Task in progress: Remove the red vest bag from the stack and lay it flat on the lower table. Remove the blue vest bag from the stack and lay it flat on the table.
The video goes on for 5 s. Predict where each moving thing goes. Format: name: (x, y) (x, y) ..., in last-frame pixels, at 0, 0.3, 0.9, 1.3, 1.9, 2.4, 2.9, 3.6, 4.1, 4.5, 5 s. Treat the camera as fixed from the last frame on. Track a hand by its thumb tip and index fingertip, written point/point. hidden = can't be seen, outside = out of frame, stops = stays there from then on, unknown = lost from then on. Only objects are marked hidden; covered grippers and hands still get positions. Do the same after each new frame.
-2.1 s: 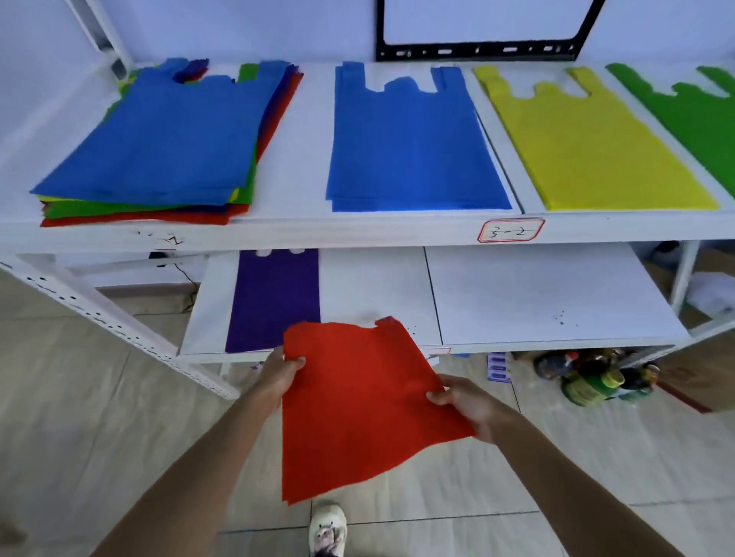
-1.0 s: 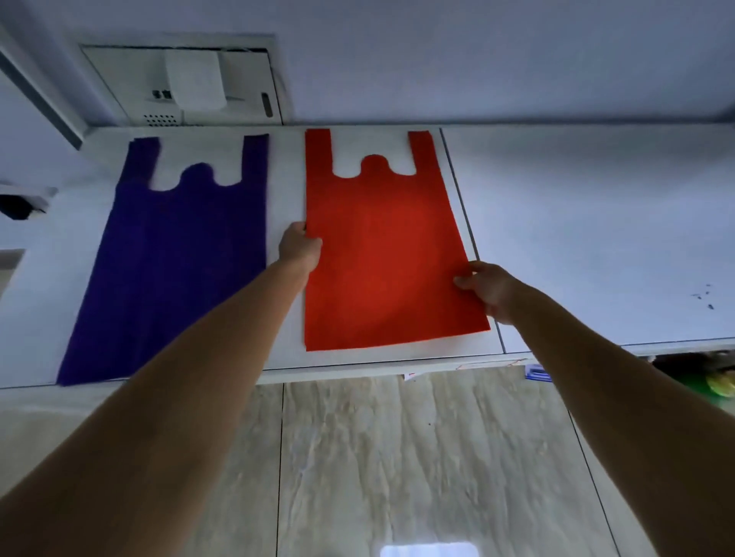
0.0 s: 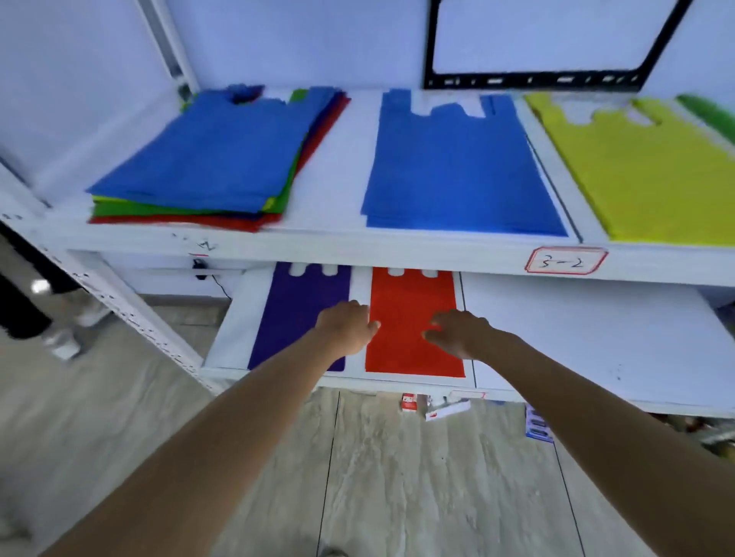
blue vest bags: (216, 152) (216, 152) (216, 152) (216, 143) (232, 150) (241, 151) (250, 155) (234, 172) (231, 165) (226, 170) (237, 105)
left hand: (379, 317)/(362, 312) (316, 242)/(292, 264) (94, 87)/(100, 118) (134, 115)/(126, 142) (195, 141)/(196, 145) (213, 141)/(196, 123) (216, 144)/(214, 126) (188, 140)/(201, 145) (191, 128)/(203, 131) (181, 133)/(194, 130) (181, 75)/(194, 93)
right hand: (421, 327)/(429, 320) (394, 250)/(399, 254) (249, 151)/(279, 165) (273, 169)/(294, 165) (282, 172)/(289, 171) (278, 162)/(295, 166) (282, 168)/(301, 177) (269, 174)/(295, 191) (269, 160)/(282, 178) (280, 192)/(289, 195) (301, 103)/(305, 115)

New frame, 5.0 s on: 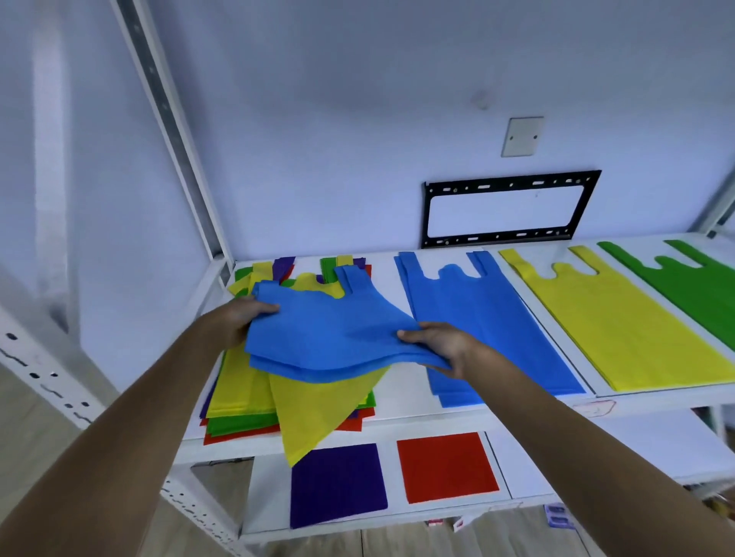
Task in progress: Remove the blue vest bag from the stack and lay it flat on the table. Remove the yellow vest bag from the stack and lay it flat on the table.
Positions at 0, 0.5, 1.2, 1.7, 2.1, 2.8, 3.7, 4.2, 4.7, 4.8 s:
blue vest bags: (335, 331) (329, 365) (331, 357) (320, 357) (336, 334) (474, 208) (483, 331) stops
yellow vest bags: (301, 396) (301, 396) (301, 396) (301, 396) (301, 396) (301, 396) (301, 396) (316, 333) (228, 314) (225, 308)
left hand: (283, 308)/(282, 310) (277, 340)/(267, 323) (287, 343)/(291, 335) (276, 341)/(276, 330) (284, 312)/(285, 303) (409, 180)/(412, 175) (375, 269)/(374, 279) (284, 332)/(256, 339) (255, 307)/(242, 308) (260, 307)/(248, 308)
right hand: (396, 335)/(395, 338) (394, 367)/(390, 351) (376, 380)/(397, 374) (358, 368)/(364, 365) (385, 326)/(386, 333) (542, 207)/(536, 192) (513, 300)/(515, 293) (370, 335)/(387, 323) (350, 320)/(355, 320) (349, 316)/(354, 315)

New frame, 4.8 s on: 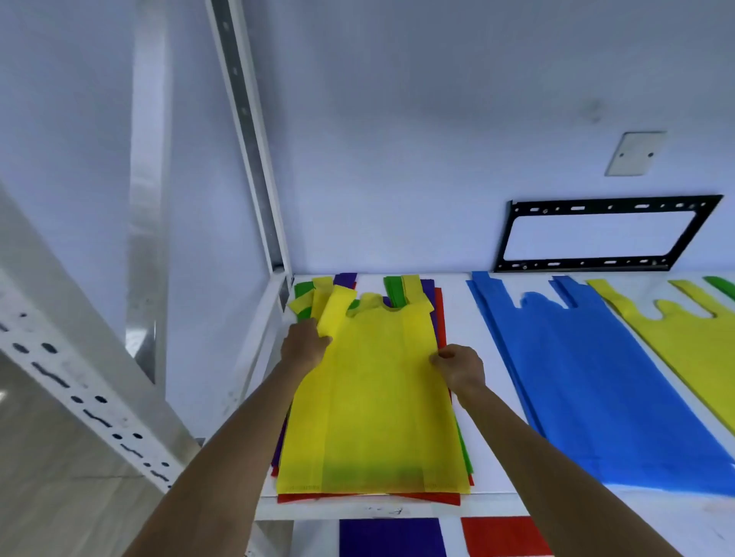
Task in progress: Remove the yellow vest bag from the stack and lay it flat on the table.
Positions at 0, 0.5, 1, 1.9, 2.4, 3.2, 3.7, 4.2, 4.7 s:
yellow vest bags: (373, 390) (379, 395) (381, 394) (368, 412) (376, 422) (373, 482) (385, 553) (483, 497) (664, 389)
left hand: (330, 334)/(315, 333) (332, 338)/(336, 322) (339, 334)/(318, 330) (335, 362)/(329, 357) (328, 367)/(319, 339) (315, 431)/(307, 402) (315, 492)/(304, 461) (411, 453)/(401, 422) (631, 304)/(607, 298)
right hand: (434, 354)/(436, 351) (431, 370)/(446, 352) (434, 357)/(439, 340) (410, 382)/(440, 376) (430, 389)/(445, 387) (432, 539)/(453, 497) outside outside outside

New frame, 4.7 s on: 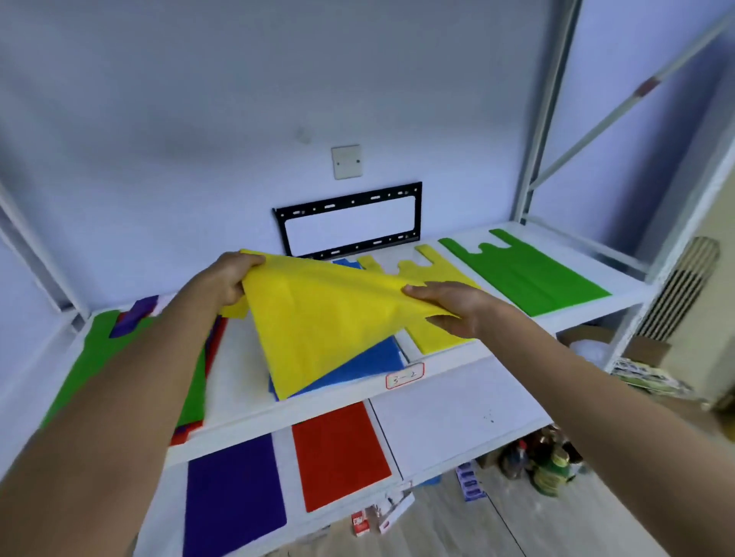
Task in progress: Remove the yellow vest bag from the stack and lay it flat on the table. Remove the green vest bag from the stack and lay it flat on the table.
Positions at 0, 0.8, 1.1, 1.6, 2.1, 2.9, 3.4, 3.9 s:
yellow vest bags: (327, 312) (434, 285) (436, 310) (431, 292) stops
green vest bags: (109, 368) (109, 368) (109, 368) (109, 368) (109, 368) (149, 387) (180, 389) (199, 388)
left hand: (267, 259)/(268, 260) (399, 264)/(388, 260) (395, 295)/(386, 286) (378, 274)/(366, 272) (257, 316)/(243, 320) (53, 366)/(54, 365) (60, 362)/(63, 367) (109, 364)/(92, 382)
right hand: (407, 289)/(408, 291) (493, 271)/(488, 273) (495, 297)/(492, 299) (460, 260)/(456, 255) (338, 294)/(339, 285) (178, 359)/(198, 358) (203, 359)/(208, 362) (205, 354)/(209, 359)

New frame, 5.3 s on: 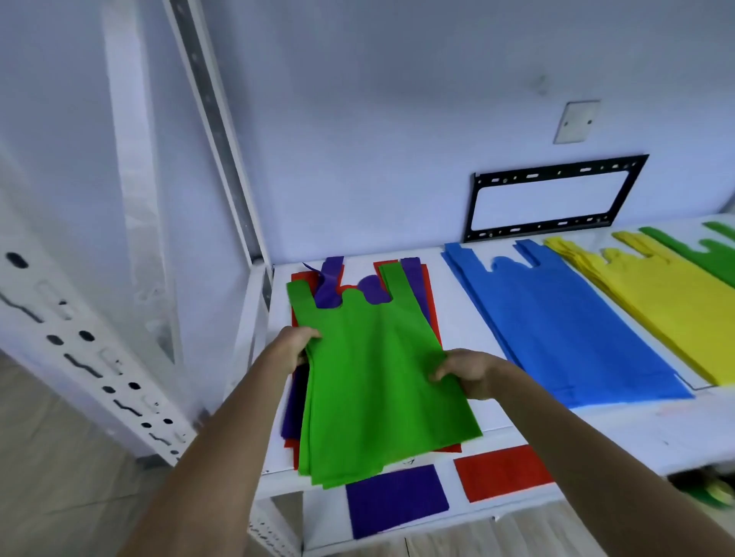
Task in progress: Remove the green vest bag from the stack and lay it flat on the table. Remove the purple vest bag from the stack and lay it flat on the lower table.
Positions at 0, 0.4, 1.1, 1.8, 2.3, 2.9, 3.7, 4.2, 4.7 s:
green vest bags: (373, 379) (374, 365) (623, 315) outside outside outside (695, 256) stops
left hand: (320, 338)/(317, 337) (318, 324)/(320, 321) (552, 235)/(510, 244) (727, 212)/(729, 211) outside outside/(712, 262) outside/(700, 247) (565, 313)/(550, 341) (344, 347)/(329, 359)
right hand: (428, 381)/(419, 373) (447, 373)/(432, 363) outside outside outside outside outside (649, 309)/(623, 291) (456, 336)/(457, 338)

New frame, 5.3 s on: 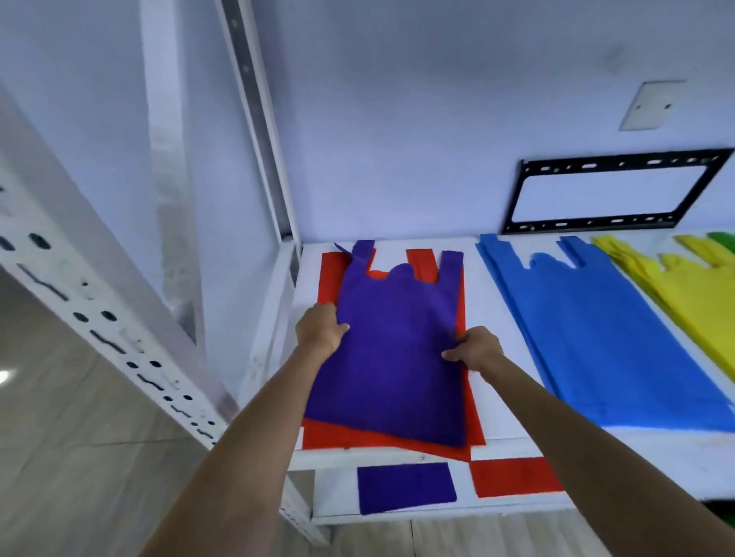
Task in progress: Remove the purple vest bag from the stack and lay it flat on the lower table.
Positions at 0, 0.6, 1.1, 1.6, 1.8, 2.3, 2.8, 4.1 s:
purple vest bags: (394, 354) (406, 354) (408, 358) (408, 368) (416, 391) (437, 455) outside (399, 449)
left hand: (347, 321)/(333, 313) (360, 317)/(356, 311) (363, 325)/(362, 321) (367, 342)/(352, 332) (373, 349)/(371, 346) (388, 385)/(393, 385) outside (367, 438)/(359, 424)
right hand: (443, 355)/(459, 348) (465, 345)/(466, 346) (454, 357)/(460, 349) (450, 357)/(459, 353) (458, 369)/(465, 371) (507, 482)/(486, 451) outside (444, 462)/(441, 450)

